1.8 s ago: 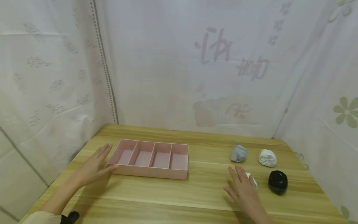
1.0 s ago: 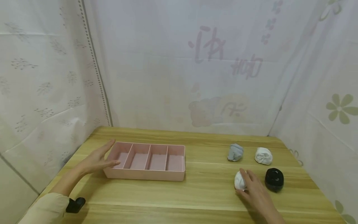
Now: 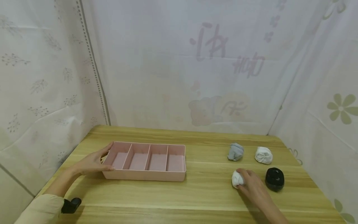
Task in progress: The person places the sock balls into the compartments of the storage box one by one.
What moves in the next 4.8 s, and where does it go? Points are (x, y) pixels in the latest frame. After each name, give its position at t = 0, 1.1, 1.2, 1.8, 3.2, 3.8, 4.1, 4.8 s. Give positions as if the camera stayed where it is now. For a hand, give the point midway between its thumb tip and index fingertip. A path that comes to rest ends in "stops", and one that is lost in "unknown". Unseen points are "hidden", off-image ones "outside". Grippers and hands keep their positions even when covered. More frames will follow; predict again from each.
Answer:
white sock ball: (238, 179) (175, 158) (174, 160) (174, 166) (177, 163) stops
right hand: (233, 180) (169, 161) (170, 161) (170, 165) (261, 170) (267, 179) stops

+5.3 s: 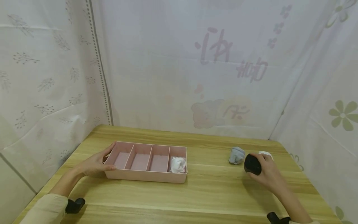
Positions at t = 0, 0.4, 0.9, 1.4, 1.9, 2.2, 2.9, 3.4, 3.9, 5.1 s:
black sock ball: (253, 164) (217, 152) (183, 149) (163, 154) (159, 157) (158, 159) (156, 163) (157, 163) stops
right hand: (246, 165) (210, 153) (175, 151) (155, 154) (150, 158) (150, 161) (150, 166) (150, 164) (173, 152) (229, 151)

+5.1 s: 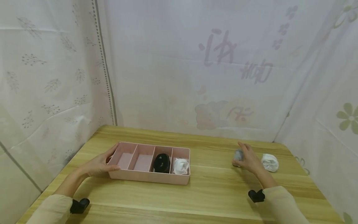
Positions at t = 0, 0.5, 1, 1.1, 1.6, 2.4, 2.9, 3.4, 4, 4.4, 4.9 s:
gray sock ball: (239, 157) (238, 157) (238, 157) (238, 157) (228, 148) (188, 141) (165, 142) (147, 149) (142, 154) (140, 159) (139, 162)
right hand: (232, 153) (232, 156) (235, 157) (235, 157) (224, 148) (182, 140) (159, 140) (141, 148) (135, 153) (134, 157) (137, 162)

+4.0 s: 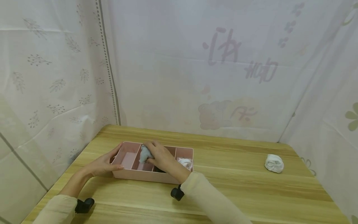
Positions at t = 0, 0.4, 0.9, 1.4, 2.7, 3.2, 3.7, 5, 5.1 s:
gray sock ball: (145, 154) (144, 159) (143, 162) (143, 163) (147, 162) stops
right hand: (139, 153) (138, 156) (140, 162) (140, 163) (160, 152) (185, 149) (211, 149) (268, 155) (270, 156)

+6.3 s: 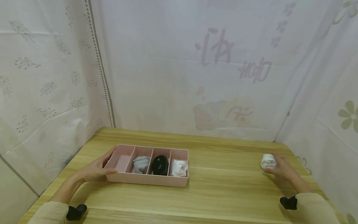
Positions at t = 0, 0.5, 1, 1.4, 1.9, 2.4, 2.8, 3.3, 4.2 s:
white sock ball: (268, 162) (266, 162) (265, 163) (263, 162) (244, 153) (223, 146) (200, 143) (177, 142) (136, 147)
right hand: (265, 163) (263, 163) (264, 163) (261, 163) (241, 154) (219, 147) (196, 144) (173, 143) (132, 147)

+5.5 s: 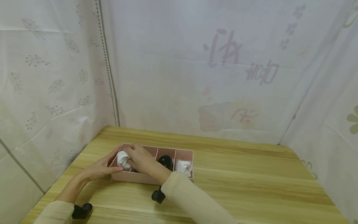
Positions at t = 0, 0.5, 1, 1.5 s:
right hand: (119, 157) (118, 160) (118, 164) (118, 166)

